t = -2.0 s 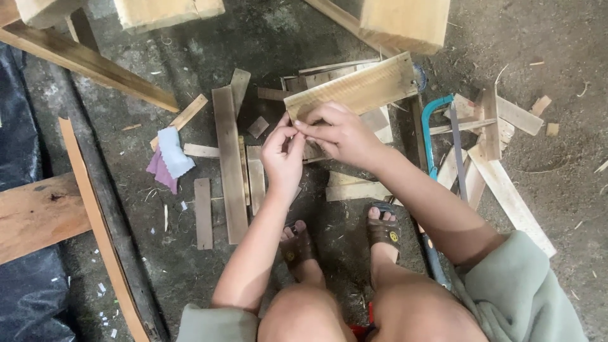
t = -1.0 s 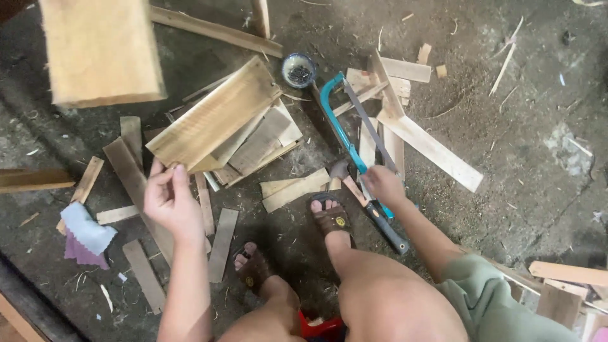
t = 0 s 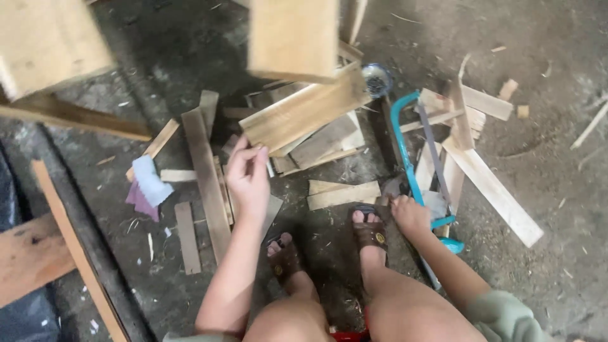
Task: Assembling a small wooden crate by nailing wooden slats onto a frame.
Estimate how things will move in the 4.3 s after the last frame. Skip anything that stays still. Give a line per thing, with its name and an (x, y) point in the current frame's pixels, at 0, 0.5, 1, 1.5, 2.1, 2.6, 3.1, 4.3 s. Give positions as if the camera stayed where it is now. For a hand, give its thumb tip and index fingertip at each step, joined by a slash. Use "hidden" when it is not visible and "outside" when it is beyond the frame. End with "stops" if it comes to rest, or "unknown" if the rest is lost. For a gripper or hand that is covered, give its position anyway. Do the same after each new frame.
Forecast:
claw hammer with black handle: (399, 197) (360, 163) (260, 144) (261, 152) (269, 145) (290, 135) (262, 142) (256, 152)
right hand: (396, 204)/(405, 207) (370, 179)/(376, 187) (298, 160)/(317, 156) (292, 167)/(314, 169) (298, 165)/(320, 168) (318, 155)/(331, 154) (299, 159)/(316, 158) (289, 167)/(311, 165)

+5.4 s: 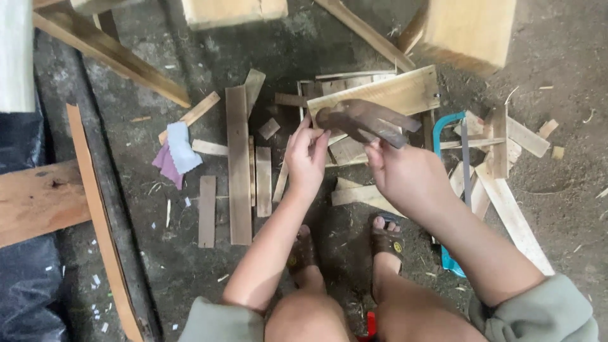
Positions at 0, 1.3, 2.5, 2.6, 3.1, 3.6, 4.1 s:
claw hammer with black handle: (371, 121) (372, 120) (383, 119) (384, 118) (379, 118) (375, 128) (408, 111)
left hand: (326, 133)/(321, 137) (325, 135)/(323, 137) (327, 129)/(322, 113) (329, 130)/(323, 114) (339, 135)/(301, 79) (337, 140)/(306, 85) (338, 141)/(317, 94)
right hand: (367, 152)/(382, 156) (370, 152)/(383, 154) (382, 150)/(392, 153) (383, 149)/(394, 151) (379, 148)/(393, 151) (376, 158)/(390, 168) (398, 144)/(415, 147)

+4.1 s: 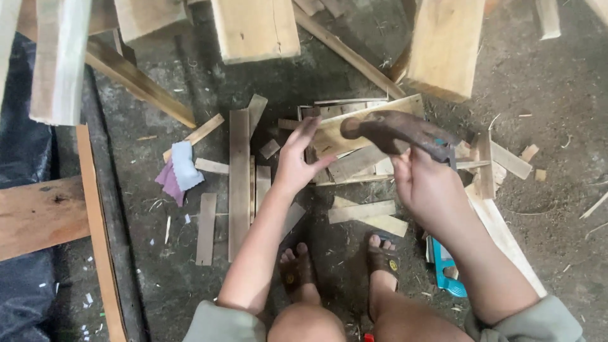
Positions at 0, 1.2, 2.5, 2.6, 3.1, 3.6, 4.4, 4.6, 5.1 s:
claw hammer with black handle: (399, 133) (387, 126) (385, 117) (384, 116) (387, 121) (383, 125) (365, 138) (362, 140) (353, 139)
left hand: (336, 159)/(317, 117) (321, 144)/(326, 142) (306, 126)/(307, 104) (302, 126)/(300, 101) (321, 144)/(320, 121) (321, 148)/(318, 146) (323, 152)/(319, 150) stops
right hand: (391, 161)/(406, 165) (389, 153)/(398, 153) (387, 144)/(395, 142) (386, 143)/(396, 142) (386, 147)/(398, 146) (384, 152)/(395, 145) (366, 163)/(377, 169) (363, 168)/(373, 173) (359, 165)/(371, 168)

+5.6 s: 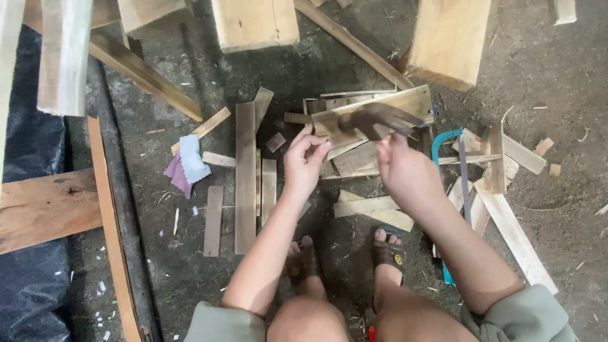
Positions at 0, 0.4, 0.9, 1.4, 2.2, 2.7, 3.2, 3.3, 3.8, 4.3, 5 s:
claw hammer with black handle: (378, 121) (395, 120) (393, 123) (394, 120) (397, 118) (401, 117) (397, 120) (397, 120) (398, 121) (391, 128) (358, 112)
left hand: (328, 144)/(327, 141) (328, 142)/(323, 132) (330, 140)/(325, 138) (327, 140)/(323, 141) (333, 152)/(316, 108) stops
right hand: (376, 151)/(388, 150) (393, 148)/(406, 147) (391, 150)/(405, 152) (394, 147)/(407, 146) (395, 145)/(409, 149) (401, 144)/(413, 147) (397, 147)/(409, 147) (396, 147)/(409, 147) (397, 147)/(410, 148) (390, 153)/(403, 148) (360, 141)/(370, 140)

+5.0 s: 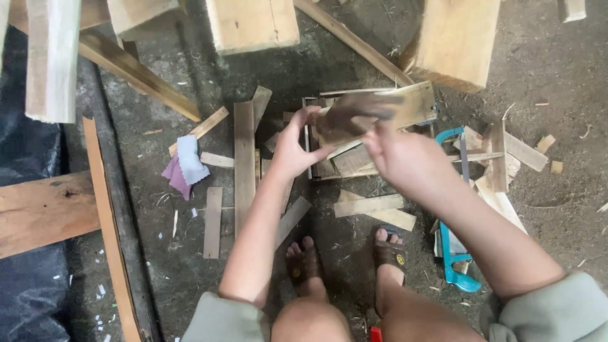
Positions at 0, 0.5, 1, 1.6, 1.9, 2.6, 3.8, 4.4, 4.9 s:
claw hammer with black handle: (358, 112) (350, 124) (375, 111) (388, 133) (381, 119) (389, 113) (393, 120) (389, 111) (391, 113)
left hand: (335, 151)/(318, 106) (334, 150)/(315, 107) (333, 152)/(315, 111) (332, 155)/(316, 113) (332, 154)/(316, 112) (334, 154)/(315, 110) (318, 145)/(320, 136) (324, 132)/(324, 132) (323, 133)/(323, 131)
right hand: (361, 143)/(371, 141) (362, 149)/(371, 140) (379, 140)/(384, 151) (391, 138)/(379, 154) (386, 141)/(392, 156) (387, 146)/(400, 142) (396, 146)/(406, 144) (394, 136)/(402, 133) (395, 140)/(405, 142)

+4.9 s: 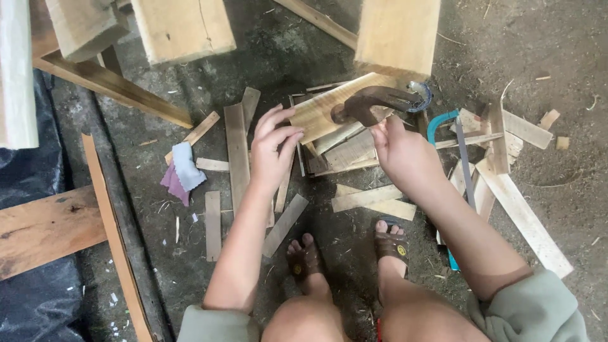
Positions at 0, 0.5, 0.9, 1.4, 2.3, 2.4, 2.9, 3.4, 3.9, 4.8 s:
claw hammer with black handle: (371, 105) (371, 107) (371, 108) (371, 108) (346, 135) (346, 134) (352, 117) (351, 116) (353, 114) (347, 131)
left hand: (302, 131)/(302, 130) (307, 134)/(307, 134) (305, 134)/(305, 133) (306, 134)/(305, 133) (308, 147)/(307, 148) (308, 148)/(306, 149) (305, 144)/(305, 144) (306, 144)/(306, 144) (307, 146)/(307, 144) (313, 147)/(307, 148)
right hand: (375, 132)/(389, 133) (379, 134)/(389, 136) (377, 135)/(387, 135) (378, 136)/(388, 137) (345, 159)/(362, 169) (349, 158)/(366, 165) (353, 144)/(373, 142) (353, 143)/(374, 144) (355, 141)/(374, 142) (348, 159)/(363, 160)

